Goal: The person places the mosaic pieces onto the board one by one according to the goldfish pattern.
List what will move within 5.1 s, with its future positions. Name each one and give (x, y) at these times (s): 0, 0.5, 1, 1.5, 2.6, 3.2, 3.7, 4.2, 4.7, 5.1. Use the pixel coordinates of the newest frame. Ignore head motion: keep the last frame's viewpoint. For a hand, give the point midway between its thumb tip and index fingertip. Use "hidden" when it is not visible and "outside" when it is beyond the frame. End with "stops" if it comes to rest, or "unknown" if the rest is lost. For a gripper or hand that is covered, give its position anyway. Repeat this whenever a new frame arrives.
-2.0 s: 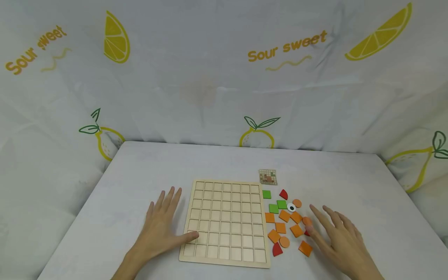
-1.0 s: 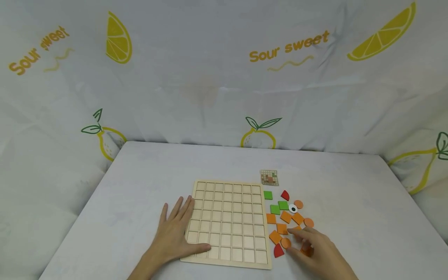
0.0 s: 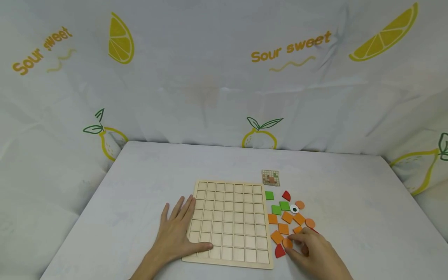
orange round mosaic piece: (288, 243) (281, 235) (250, 223) (217, 222) (197, 223) stops
right hand: (292, 249) (284, 241) (254, 229) (220, 226) (203, 229) (202, 227) (202, 227) (202, 225) (206, 221) (229, 214)

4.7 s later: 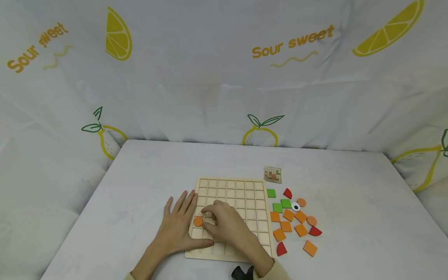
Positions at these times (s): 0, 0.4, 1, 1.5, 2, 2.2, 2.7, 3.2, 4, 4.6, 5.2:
orange round mosaic piece: (312, 221) (312, 221) (312, 221) (312, 221) (312, 221) (312, 221) (311, 221) (311, 220) (304, 213) (287, 207) (276, 206)
right hand: (207, 220) (230, 212) (261, 206) (290, 211) (309, 217) (312, 218) (314, 223) (315, 222) (307, 215) (289, 209) (279, 207)

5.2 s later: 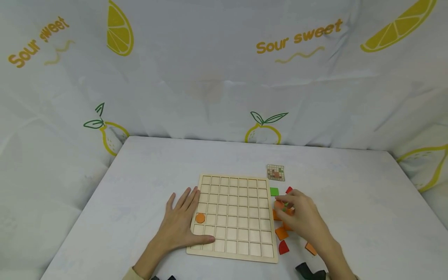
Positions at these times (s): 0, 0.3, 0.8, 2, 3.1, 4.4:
orange round mosaic piece: (279, 205) (269, 202) (243, 195) (203, 195) stops
right hand: (282, 206) (272, 203) (246, 197) (205, 198) (205, 199) (215, 199)

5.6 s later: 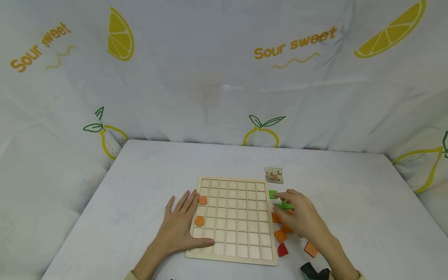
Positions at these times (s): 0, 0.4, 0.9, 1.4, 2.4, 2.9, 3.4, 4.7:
orange round mosaic piece: (302, 203) (302, 203) (302, 203) (303, 203) (295, 202) (267, 204) (239, 215) (209, 232)
right hand: (279, 205) (299, 206) (307, 206) (308, 207) (299, 205) (271, 209) (243, 218) (212, 235)

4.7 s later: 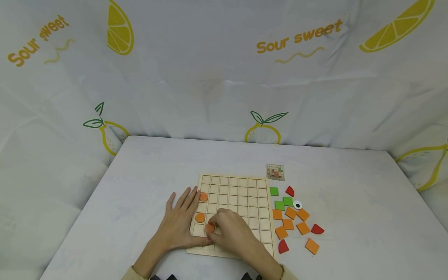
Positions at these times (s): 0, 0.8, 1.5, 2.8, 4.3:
right hand: (213, 232) (213, 235) (224, 232) (286, 250) (288, 246)

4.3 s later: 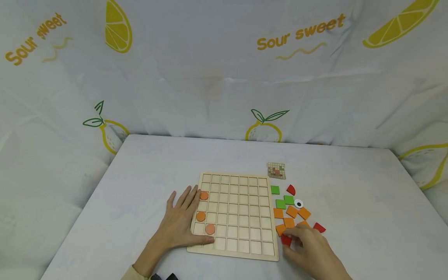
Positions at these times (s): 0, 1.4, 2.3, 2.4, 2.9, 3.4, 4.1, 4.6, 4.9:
red quarter-circle mosaic piece: (286, 240) (225, 230) stops
right hand: (289, 245) (228, 235) (225, 235) (226, 235) (228, 234) (234, 227) (267, 213) (284, 208) (296, 205)

